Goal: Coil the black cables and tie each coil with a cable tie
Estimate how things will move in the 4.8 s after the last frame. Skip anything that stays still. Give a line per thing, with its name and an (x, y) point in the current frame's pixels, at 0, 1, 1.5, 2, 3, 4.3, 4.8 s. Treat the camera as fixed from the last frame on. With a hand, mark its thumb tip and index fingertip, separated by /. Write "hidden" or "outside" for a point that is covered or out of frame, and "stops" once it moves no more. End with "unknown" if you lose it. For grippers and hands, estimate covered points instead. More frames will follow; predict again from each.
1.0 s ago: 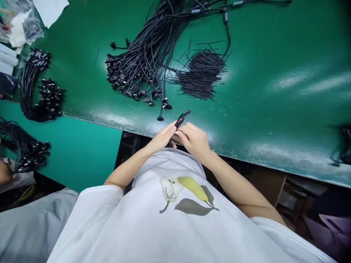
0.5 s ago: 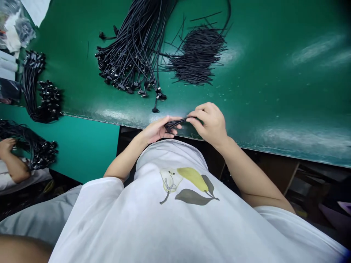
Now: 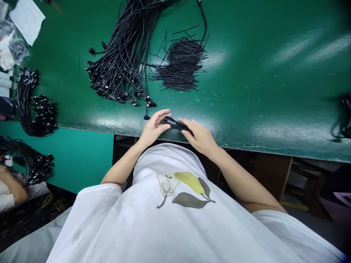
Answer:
black cable: (177, 124) (185, 127) (252, 107) outside (327, 126) (327, 126) hidden
black cable: hidden hidden hidden hidden (148, 102) (22, 27) (123, 125)
black twist tie: (177, 125) (185, 132) (251, 110) hidden hidden hidden hidden
left hand: (171, 125)/(169, 111) (177, 128)/(186, 113) (166, 116)/(164, 103) (143, 100)/(141, 101) (151, 130)/(157, 124) (49, 138)/(63, 136) (78, 130)/(92, 118)
right hand: (183, 131)/(178, 121) (183, 142)/(175, 133) (251, 116)/(250, 110) (241, 97)/(235, 90) (143, 95)/(145, 94) outside (147, 124)/(154, 121)

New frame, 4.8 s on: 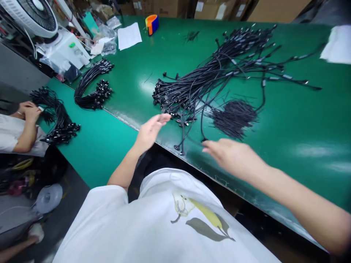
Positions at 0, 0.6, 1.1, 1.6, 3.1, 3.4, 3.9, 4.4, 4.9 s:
black cable: (189, 137) (175, 114) (194, 144) (198, 144) (210, 162) (216, 169) (212, 169) (214, 170) (214, 172)
left hand: (161, 121)/(168, 118) (146, 116)/(155, 116) (193, 150)/(195, 152) (197, 145)/(189, 156) (212, 174)/(211, 171) (209, 173)/(218, 179) (209, 167)/(216, 177) (209, 169)/(214, 176) (211, 170)/(212, 176)
right hand: (208, 146)/(209, 147) (240, 137)/(233, 133) (203, 156)/(197, 157) (212, 137)/(205, 144) (219, 137)/(210, 142) (232, 143)/(216, 147) stops

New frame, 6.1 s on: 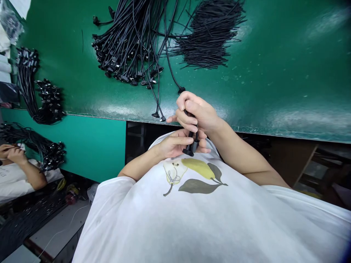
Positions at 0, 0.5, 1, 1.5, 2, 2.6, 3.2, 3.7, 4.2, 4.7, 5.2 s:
black cable: (192, 136) (187, 128) (180, 123) (181, 134) (176, 139) (178, 139) (183, 129) (183, 124) (181, 131) (181, 122) (174, 117)
left hand: (195, 140)/(199, 137) (195, 131)/(195, 135) (193, 128)/(184, 130) (182, 114)/(191, 141) (190, 146)/(189, 148) (179, 133)/(187, 138) (186, 128)/(186, 136) (188, 126)/(183, 132) (186, 126)/(187, 134) (184, 122)/(185, 130) (177, 116)/(178, 123)
right hand: (191, 99)/(183, 108) (180, 102)/(178, 108) (183, 115)/(178, 119) (185, 121)/(179, 126) (184, 138)/(172, 127) (190, 127)/(189, 127) (186, 125)/(189, 126) (185, 126)/(186, 120) (186, 127)/(186, 125) (182, 120)/(181, 115) (225, 63)/(227, 66)

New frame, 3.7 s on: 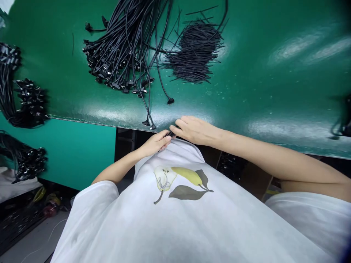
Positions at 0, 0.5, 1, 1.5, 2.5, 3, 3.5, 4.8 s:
black cable: (171, 134) (168, 141) (168, 132) (162, 128) (180, 118) (168, 140) (167, 127) (186, 124)
black twist tie: hidden hidden hidden (210, 79) (175, 121) (174, 119) (172, 117) (179, 122)
left hand: (175, 136)/(171, 141) (173, 136)/(175, 144) (171, 133)/(173, 139) (166, 127)/(166, 132) (179, 125)/(181, 125) (179, 128)/(181, 129) (174, 115)/(174, 118) (183, 119)/(183, 127)
right hand: (173, 135)/(174, 129) (173, 137)/(174, 134) (169, 131)/(169, 125) (208, 79)/(210, 82) (178, 131)/(173, 129) unknown

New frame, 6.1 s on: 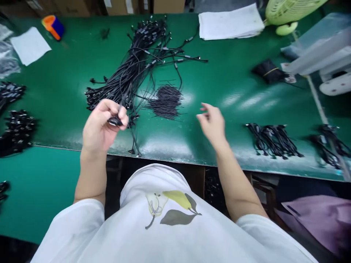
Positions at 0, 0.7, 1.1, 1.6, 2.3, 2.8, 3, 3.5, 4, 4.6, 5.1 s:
black cable: (125, 99) (151, 88) (132, 138) (170, 148) (148, 125) (148, 150) (154, 143) (155, 146) (158, 150) (160, 153) (163, 156)
left hand: (115, 112)/(116, 114) (105, 166)/(113, 167) (136, 144)/(138, 145) unknown
right hand: (199, 117)/(202, 106) outside/(187, 4) (181, 149)/(176, 148) (190, 137)/(189, 136) (189, 140)/(185, 137) (157, 155)/(160, 155) (161, 141)/(157, 136) (163, 137)/(158, 131) (162, 140)/(154, 151) (169, 137)/(160, 152) (170, 146)/(166, 157)

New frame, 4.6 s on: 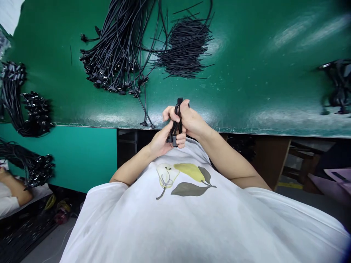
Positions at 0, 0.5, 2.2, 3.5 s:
black cable: (177, 123) (181, 126) (181, 117) (170, 110)
left hand: (175, 117)/(184, 133) (179, 131)/(184, 137) (178, 124)/(183, 116) (168, 117)/(169, 111)
right hand: (190, 98)/(178, 121) (193, 111)/(186, 127) (174, 130)/(170, 132) (170, 114)/(173, 121)

